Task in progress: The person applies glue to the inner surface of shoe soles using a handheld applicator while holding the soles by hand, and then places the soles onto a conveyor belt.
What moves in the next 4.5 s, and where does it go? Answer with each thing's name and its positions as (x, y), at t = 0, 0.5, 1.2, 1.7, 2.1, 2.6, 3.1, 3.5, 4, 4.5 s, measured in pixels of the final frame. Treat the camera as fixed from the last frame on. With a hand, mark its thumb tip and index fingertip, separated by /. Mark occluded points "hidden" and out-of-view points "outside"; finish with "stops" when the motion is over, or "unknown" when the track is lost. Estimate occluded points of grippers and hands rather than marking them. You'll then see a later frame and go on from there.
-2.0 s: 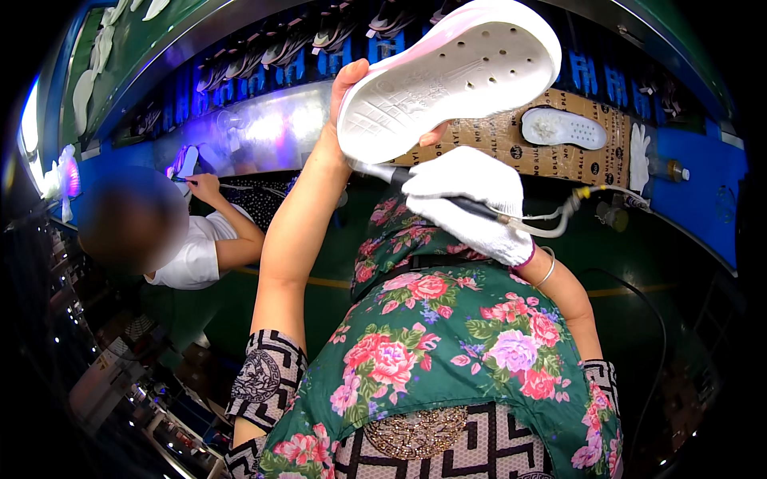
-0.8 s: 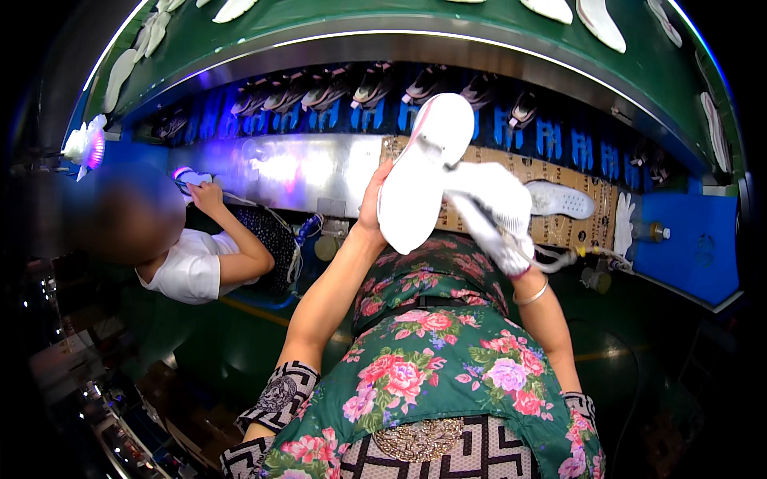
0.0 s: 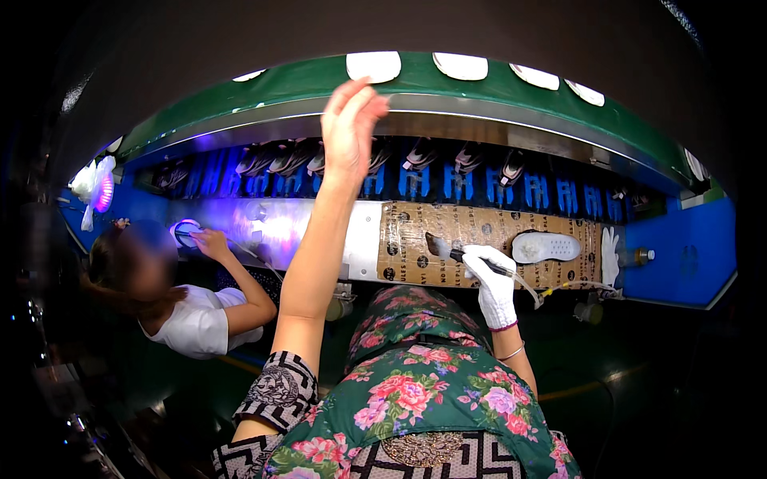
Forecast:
glue brush with hose: (470, 259) (475, 262) (461, 262) (462, 256) (443, 279) (436, 262) (449, 249) (440, 260) (450, 242) (424, 267)
white shoe sole: (249, 75) (253, 65) (256, 57) (247, 165) (395, 292) (414, 274) (411, 250) (421, 253) (409, 247) (396, 226)
left hand: (368, 89)/(368, 75) (376, 25)/(364, 17) (279, 48)/(278, 41) (184, 217)/(177, 201) (365, 224)/(377, 223) (378, 254)/(442, 264) (363, 238)/(420, 216) (380, 236)/(436, 225) (360, 232)/(424, 217) (346, 217)/(416, 208)
right hand: (469, 258)/(468, 251) (475, 262)/(476, 253) (461, 261)/(460, 253) (468, 257)/(465, 247) (446, 289)/(446, 273) (438, 274)/(441, 264) (440, 261)/(438, 242) (435, 270)/(431, 257) (438, 261)/(438, 245) (424, 278)/(414, 265)

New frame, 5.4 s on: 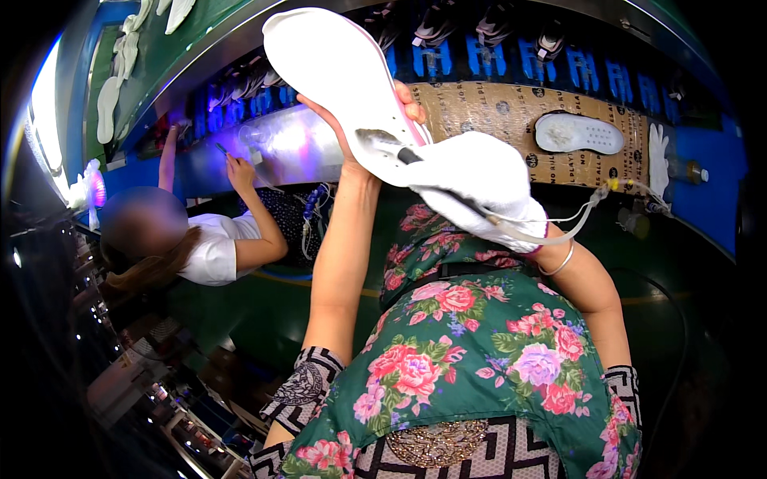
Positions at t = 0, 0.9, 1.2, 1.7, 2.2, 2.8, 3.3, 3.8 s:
glue brush with hose: (437, 180) (426, 220) (432, 206) (445, 187) (484, 130) (470, 166) (471, 151) (465, 153)
white shoe sole: (348, 96) (437, 115) (440, 121) (434, 119) (421, 104) (425, 138) (424, 121) (446, 117)
left hand: (294, 103)/(395, 86) (401, 60)/(443, 86) (440, 76)/(446, 105) (450, 81)/(438, 102) (379, 61)/(431, 55) (380, 136)/(420, 108) (371, 134)/(435, 94) (410, 134)/(470, 108)
right hand: (423, 193)/(408, 185) (427, 232)/(406, 222) (434, 217)/(418, 212) (441, 206)/(424, 197) (473, 133)/(470, 118) (460, 169)/(455, 155) (464, 171)/(458, 147) (460, 168)/(455, 135)

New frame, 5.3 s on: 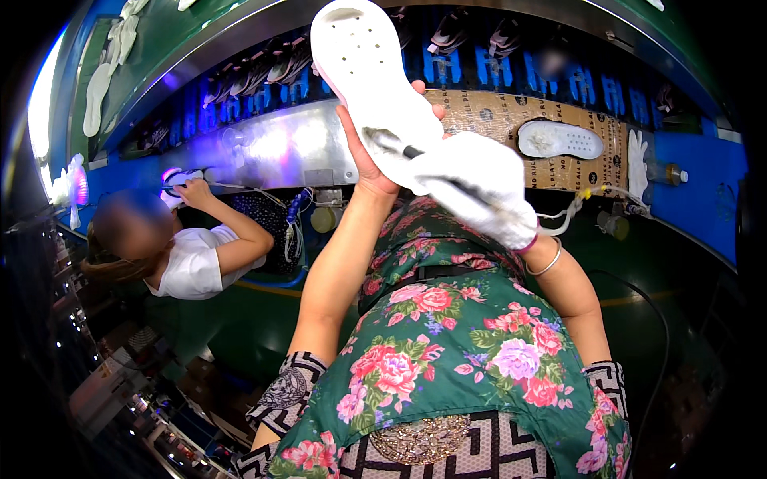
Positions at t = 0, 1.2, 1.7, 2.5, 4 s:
glue brush with hose: (437, 171) (410, 219) (418, 187) (502, 138) (464, 134)
white shoe sole: (376, 96) (429, 98) (408, 84) (315, 96) outside
white shoe sole: hidden hidden hidden outside (196, 84)
left hand: (324, 109)/(397, 74) (348, 84)/(424, 77) (337, 77)/(412, 68) (258, 134)/(352, 67) (155, 155)/(144, 147)
right hand: (425, 193)/(406, 172) (414, 230)/(393, 224) (412, 198)/(408, 184) (510, 144)/(509, 138) (474, 132)/(471, 119)

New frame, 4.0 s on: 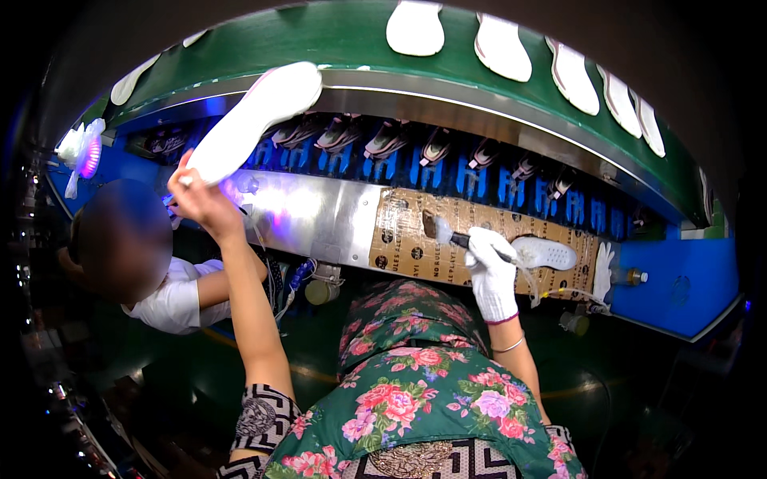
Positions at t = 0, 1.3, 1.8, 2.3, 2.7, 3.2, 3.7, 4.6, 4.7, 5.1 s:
glue brush with hose: (467, 243) (467, 241) (478, 236) (426, 276) (420, 292) (423, 283) (420, 309) (414, 307) (426, 295) (427, 294)
white shoe sole: (254, 122) (427, 248) (430, 247) (402, 230) (380, 210) (375, 200) (394, 203) (429, 247) (428, 246) (424, 242)
left hand: (195, 170)/(186, 156) (377, 223)/(441, 216) (376, 222)/(444, 212) (347, 216)/(415, 205) (330, 203)/(414, 213) (321, 191)/(402, 197) (345, 175)/(423, 191) (440, 209)/(439, 228) (443, 212)/(434, 229) (449, 213)/(432, 223)
right hand: (476, 243)/(475, 232) (457, 246)/(457, 227) (460, 248)/(464, 229) (425, 284)/(418, 269) (417, 295)/(409, 283) (416, 299)/(409, 292) (413, 320)/(409, 315) (413, 318)/(404, 308) (417, 308)/(409, 298) (419, 303)/(412, 291)

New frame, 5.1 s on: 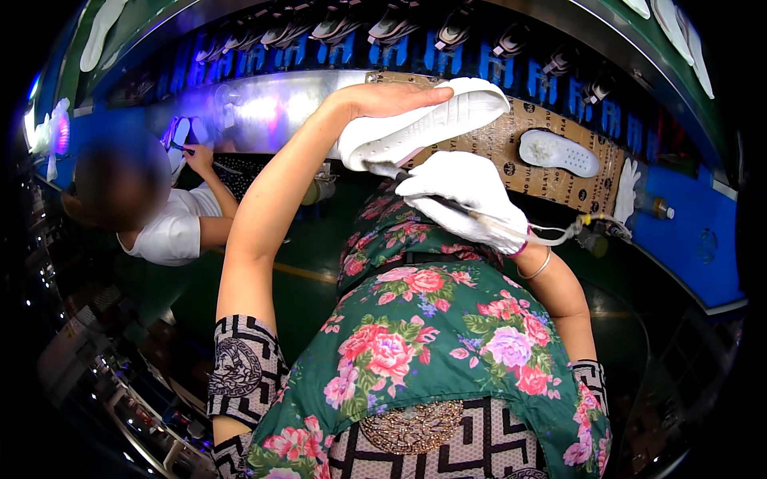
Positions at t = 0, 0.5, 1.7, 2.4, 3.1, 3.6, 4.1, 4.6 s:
glue brush with hose: (429, 189) (462, 154) (475, 139) (477, 133) (462, 153) (479, 141) (454, 159) (467, 161)
white shoe sole: (424, 125) (415, 95) (413, 103) (439, 103) (439, 103) (433, 100) (430, 82) (408, 70)
left hand: (456, 92)/(437, 106) (395, 44)/(435, 69) (359, 104)/(430, 87) (407, 111)/(453, 95) (395, 109)/(469, 102) (395, 106)/(458, 98) (382, 96)/(468, 95) (352, 85)/(447, 72)
right hand: (420, 200)/(410, 186) (454, 162)/(453, 142) (463, 155)/(464, 130) (467, 143)/(476, 117) (453, 165)/(462, 133) (463, 157)/(472, 128) (444, 169)/(450, 139) (445, 179)/(449, 149)

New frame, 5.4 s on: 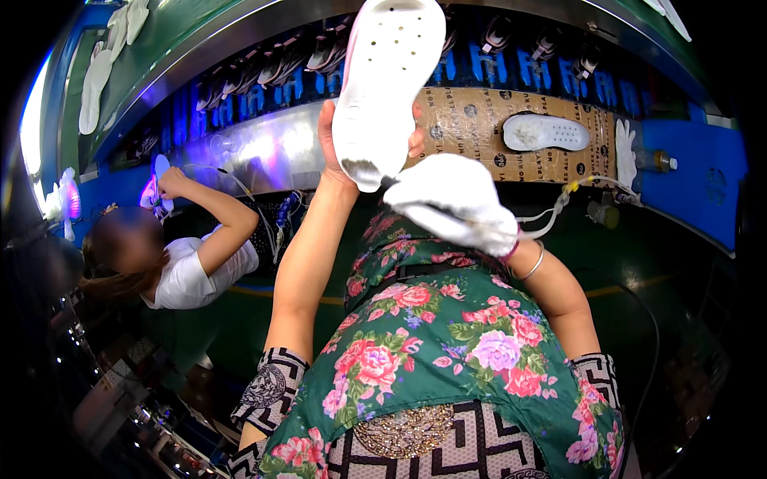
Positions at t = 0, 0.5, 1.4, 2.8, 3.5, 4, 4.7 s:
glue brush with hose: (413, 195) (407, 218) (447, 111) (442, 150) (438, 135) (404, 156) (426, 125)
white shoe sole: (383, 90) (422, 102) (394, 118) hidden outside outside hidden
white shoe sole: hidden hidden hidden hidden (198, 69) (376, 194) (396, 151)
left hand: (311, 104)/(405, 83) (331, 87)/(412, 84) (346, 111)/(402, 101) outside (131, 124)/(127, 120) (343, 140)/(377, 135) (343, 135)/(414, 112)
right hand: (407, 207)/(397, 195) (406, 228)/(391, 220) (434, 119)/(429, 103) (448, 149)/(444, 140) (446, 132)/(439, 121) (405, 171)/(401, 154) (420, 144)/(408, 121)

